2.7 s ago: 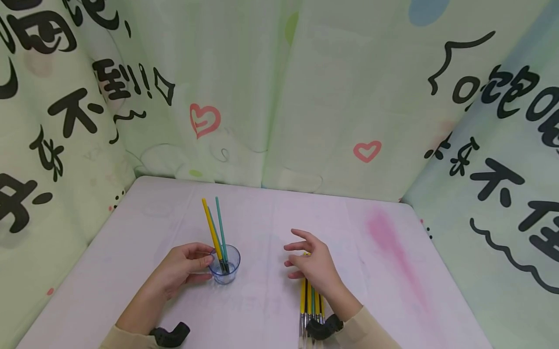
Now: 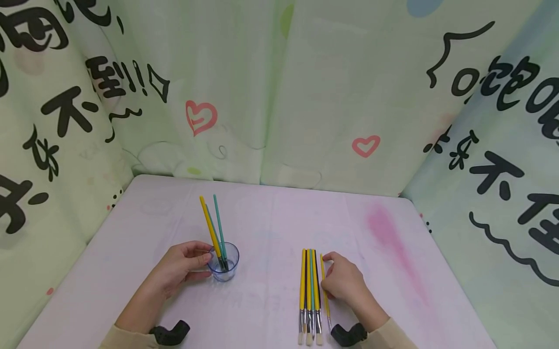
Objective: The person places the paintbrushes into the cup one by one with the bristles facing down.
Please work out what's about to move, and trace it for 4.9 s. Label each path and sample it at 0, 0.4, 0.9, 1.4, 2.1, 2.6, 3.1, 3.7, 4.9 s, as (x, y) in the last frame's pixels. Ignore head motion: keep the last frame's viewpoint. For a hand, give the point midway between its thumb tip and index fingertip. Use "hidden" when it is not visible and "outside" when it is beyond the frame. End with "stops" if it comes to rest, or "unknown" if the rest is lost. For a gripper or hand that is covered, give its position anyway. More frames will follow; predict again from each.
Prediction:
thin yellow paintbrush: (326, 294) (329, 294) (327, 287) (320, 276) (293, 251) (276, 237) (257, 225) (238, 223) (226, 233)
right hand: (332, 269) (330, 268) (329, 263) (323, 250) (299, 227) (285, 212) (270, 201) (251, 201) (236, 218)

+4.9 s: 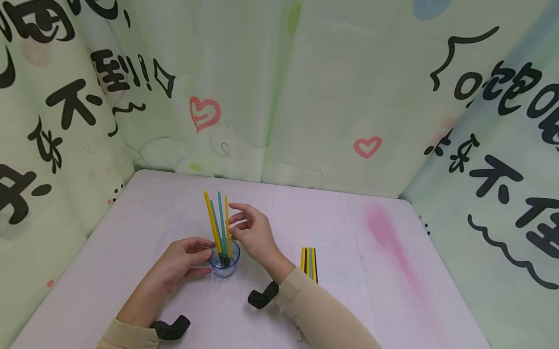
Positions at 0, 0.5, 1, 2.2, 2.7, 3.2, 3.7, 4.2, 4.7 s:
right hand: (238, 215) (246, 221) (260, 225) (295, 237) (307, 243) (317, 250) (325, 255) (325, 261) (323, 262)

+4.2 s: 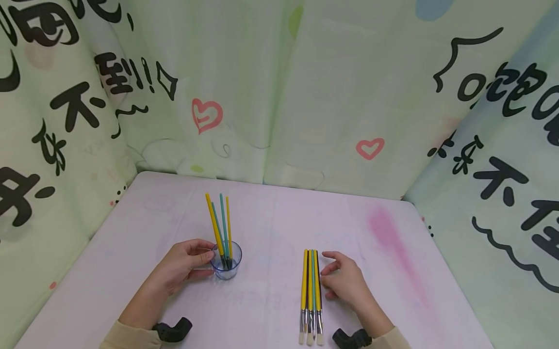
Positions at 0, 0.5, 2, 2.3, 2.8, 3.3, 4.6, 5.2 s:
thin black paintbrush: (320, 290) (320, 290) (322, 292) (323, 290) (322, 286) (309, 273) (269, 233) (260, 217)
right hand: (327, 263) (326, 264) (326, 268) (326, 267) (323, 263) (313, 249) (281, 211) (277, 198)

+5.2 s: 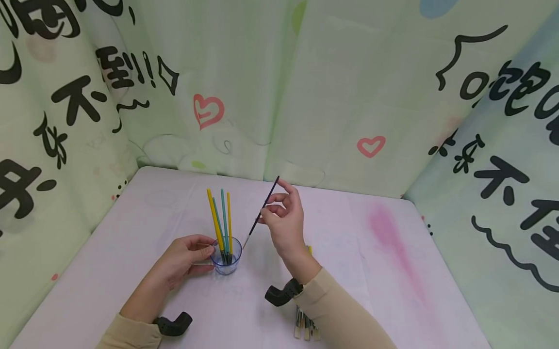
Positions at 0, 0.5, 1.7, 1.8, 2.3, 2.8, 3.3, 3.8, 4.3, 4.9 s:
thin black paintbrush: (260, 213) (246, 219) (233, 230) stops
right hand: (277, 195) (260, 199) (248, 214) (250, 215) (260, 223) (275, 230) (292, 236) (306, 242) (319, 248) (321, 257)

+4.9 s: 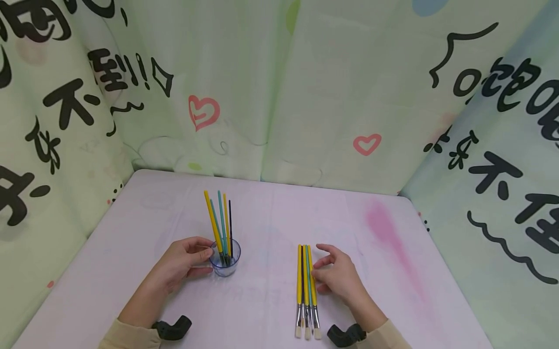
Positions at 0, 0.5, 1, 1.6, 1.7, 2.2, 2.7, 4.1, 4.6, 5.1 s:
thick yellow flat paintbrush: (313, 291) (313, 291) (314, 293) (317, 292) (315, 288) (300, 274) (282, 254) (244, 221) (237, 225) (234, 228)
right hand: (320, 256) (317, 260) (320, 262) (317, 261) (316, 259) (305, 244) (294, 225) (262, 196) (250, 203) (245, 206)

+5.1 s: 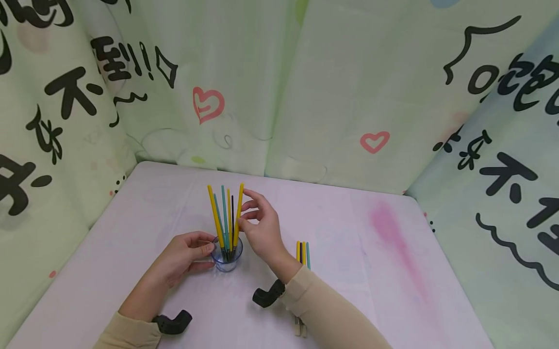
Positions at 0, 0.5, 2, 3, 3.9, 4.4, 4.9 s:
teal paintbrush: (308, 257) (308, 257) (308, 257) (308, 257) (316, 288) (312, 280) (287, 254)
right hand: (248, 202) (247, 206) (307, 242) (318, 257) (318, 259) (314, 249) (295, 224)

